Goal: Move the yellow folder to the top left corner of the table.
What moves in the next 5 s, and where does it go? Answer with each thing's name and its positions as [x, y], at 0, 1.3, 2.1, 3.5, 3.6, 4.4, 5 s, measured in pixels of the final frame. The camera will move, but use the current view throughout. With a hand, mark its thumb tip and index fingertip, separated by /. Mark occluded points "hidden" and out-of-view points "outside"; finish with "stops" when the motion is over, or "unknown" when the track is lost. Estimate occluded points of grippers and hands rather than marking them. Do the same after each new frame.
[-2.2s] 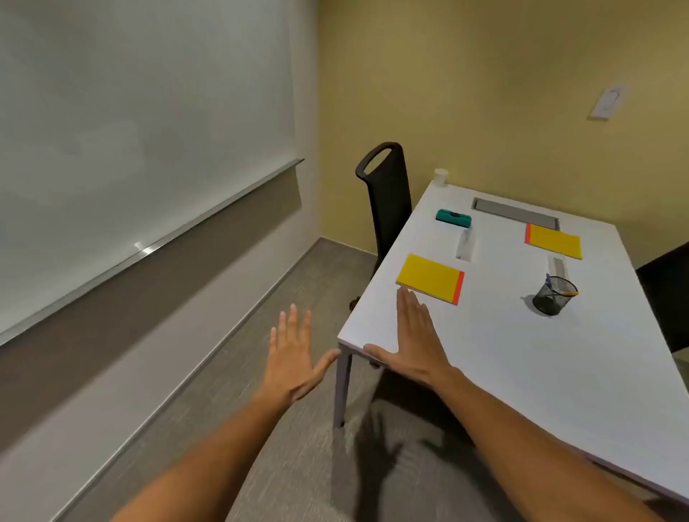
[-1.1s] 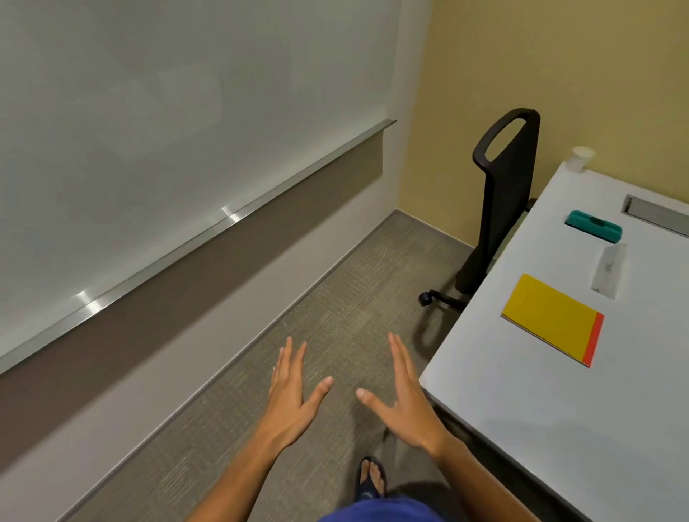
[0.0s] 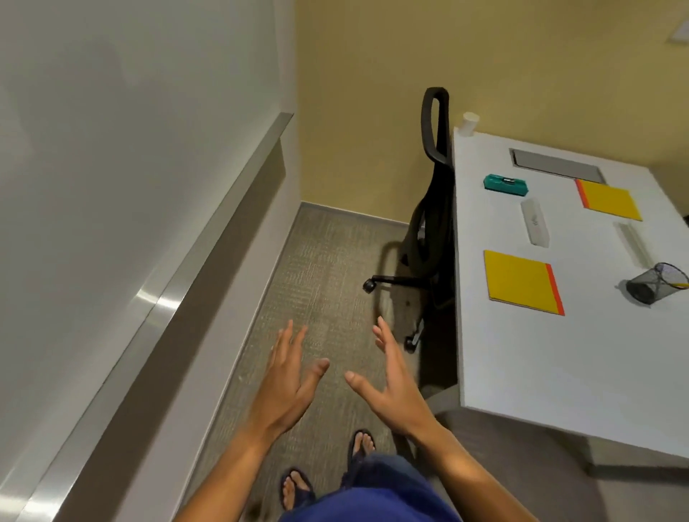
yellow folder with red spine: [522, 282] [522, 282] [525, 280] [502, 310] [511, 307] [468, 199] [428, 139]
left hand: [325, 360]/[302, 322] [473, 253]/[465, 234] [518, 224]/[521, 210] [512, 255]/[510, 255] [518, 249]/[520, 247] [458, 118]/[468, 110] [426, 53]/[424, 47]
right hand: [346, 374]/[380, 316] [473, 265]/[515, 253] [503, 248]/[531, 262] [531, 292]/[536, 308] [537, 289]/[545, 308] [498, 170]/[522, 171] [471, 111]/[474, 111]

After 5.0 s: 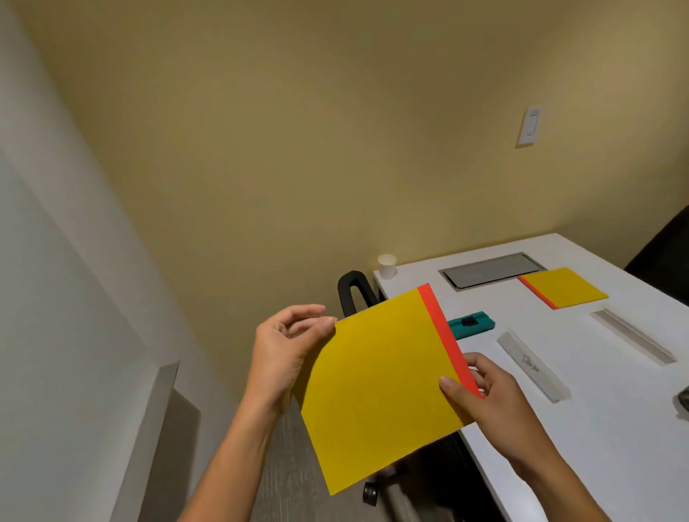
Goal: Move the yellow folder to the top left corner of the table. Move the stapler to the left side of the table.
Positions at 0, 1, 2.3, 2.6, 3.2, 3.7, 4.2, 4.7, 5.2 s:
yellow folder with red spine: [382, 385] [344, 273] [435, 256] [452, 250] [476, 266] stops
left hand: [334, 329]/[326, 312] [306, 259]/[315, 255] [406, 245]/[412, 245] [422, 240]/[427, 239] [431, 271]/[430, 276] [425, 298]/[429, 287] stops
right hand: [442, 379]/[441, 364] [377, 281]/[387, 275] [429, 277]/[445, 275] [448, 273]/[457, 271] [473, 282]/[480, 282] [476, 280]/[480, 279] [472, 274]/[476, 274] [467, 275]/[472, 275] [452, 297]/[463, 297]

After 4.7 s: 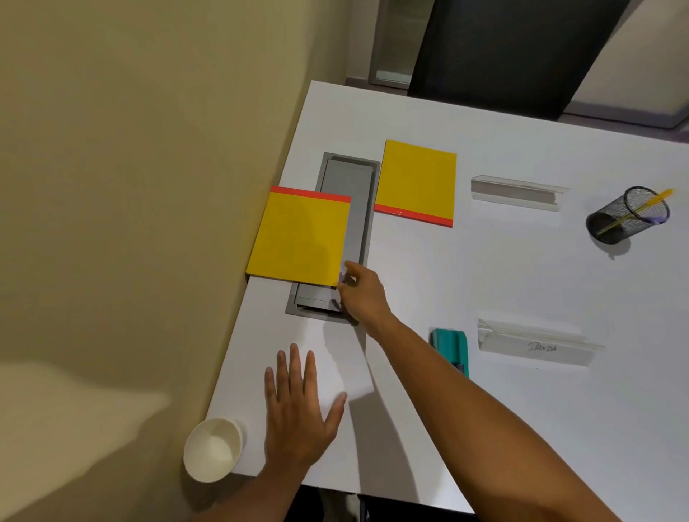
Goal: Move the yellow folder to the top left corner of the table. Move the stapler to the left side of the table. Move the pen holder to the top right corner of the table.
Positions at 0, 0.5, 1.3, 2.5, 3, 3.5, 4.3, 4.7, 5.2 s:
teal stapler: [452, 354] [452, 354] [419, 372] [283, 319] [264, 312] [257, 325] stops
left hand: [345, 399]/[310, 357] [342, 396]/[305, 356] [372, 403]/[348, 360] [303, 337]/[276, 323] [279, 332]/[257, 316] [341, 353]/[317, 315] outside/[532, 427] outside outside
right hand: [343, 284]/[340, 271] [393, 365]/[400, 341] [396, 399]/[441, 370] [410, 401]/[442, 369] [412, 402]/[444, 369] [422, 396]/[447, 371] outside unknown

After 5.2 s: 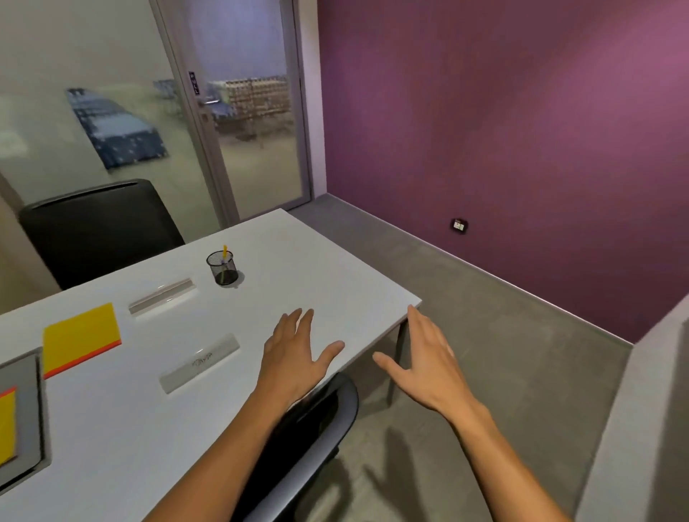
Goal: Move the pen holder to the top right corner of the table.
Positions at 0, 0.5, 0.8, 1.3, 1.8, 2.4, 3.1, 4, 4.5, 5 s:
left hand: [340, 337]/[310, 306] [386, 270]/[360, 252] [404, 250]/[379, 235] [448, 213]/[419, 207] [421, 198]/[394, 198] [363, 180]/[338, 187] [318, 176]/[297, 187] [258, 185]/[242, 204] [243, 163]/[232, 184] [241, 173]/[238, 186]
right hand: [378, 348]/[413, 300] [410, 270]/[433, 241] [424, 248]/[442, 224] [462, 209]/[468, 189] [434, 192]/[433, 175] [370, 177]/[364, 164] [320, 167]/[304, 157] [258, 181]/[234, 177] [240, 165]/[217, 160] [234, 160]/[209, 158]

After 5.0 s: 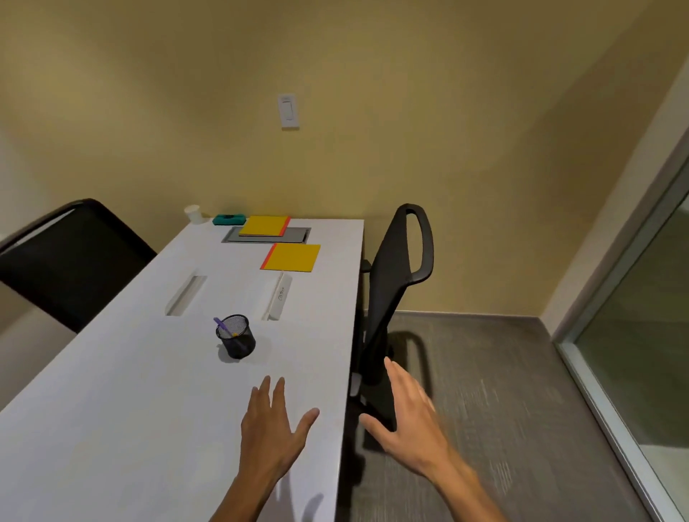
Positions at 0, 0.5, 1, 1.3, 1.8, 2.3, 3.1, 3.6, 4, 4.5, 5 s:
black mesh pen holder: [236, 337] [236, 337] [236, 337] [236, 337] [235, 334] [241, 338] [286, 320] [365, 292] [456, 237] [489, 201] [455, 162]
left hand: [314, 406]/[278, 375] [278, 376]/[243, 370] [256, 390]/[230, 394] [257, 393]/[231, 393] [258, 393]/[230, 395] [258, 394]/[231, 393] [278, 385]/[249, 378] [345, 336]/[311, 326] [407, 278]/[376, 262] [426, 232]/[397, 223] [401, 206]/[374, 205]
right hand: [360, 411]/[388, 354] [335, 362]/[338, 320] [281, 336]/[280, 308] [256, 341]/[256, 313] [229, 341]/[234, 309] [234, 344]/[238, 316] [280, 327]/[283, 289] [364, 302]/[359, 253] [455, 245]/[460, 192] [484, 205]/[495, 164] [452, 164]/[457, 137]

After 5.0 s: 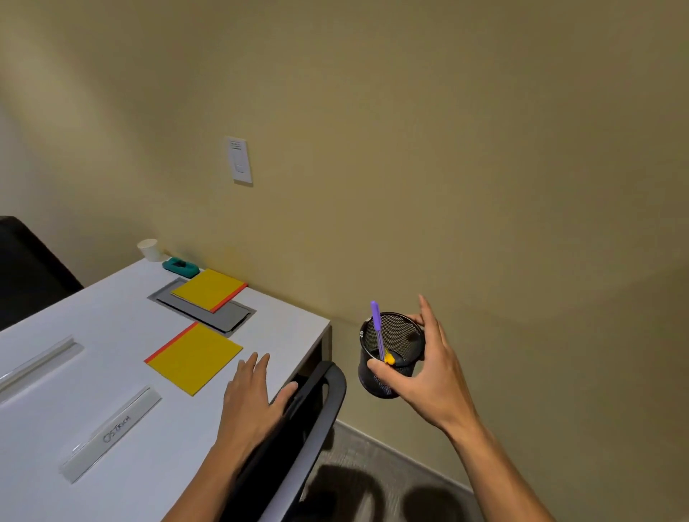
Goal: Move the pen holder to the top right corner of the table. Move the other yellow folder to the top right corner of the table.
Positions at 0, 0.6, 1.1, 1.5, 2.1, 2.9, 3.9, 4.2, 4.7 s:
black mesh pen holder: [390, 353] [399, 285] [343, 277] [297, 277] [265, 280] [258, 289] stops
left hand: [293, 379]/[264, 352] [330, 334]/[293, 319] [295, 325]/[258, 315] [280, 357]/[244, 349] [271, 368]/[242, 378] [268, 367]/[240, 378] [271, 369]/[243, 380] [245, 363]/[221, 377] [212, 364]/[193, 378]
right hand: [373, 364]/[420, 294] [390, 296]/[398, 242] [337, 289]/[338, 241] [292, 288]/[294, 250] [261, 290]/[265, 260] [255, 299]/[264, 274] [268, 307]/[272, 300] [259, 320]/[264, 316] [222, 355]/[229, 340]

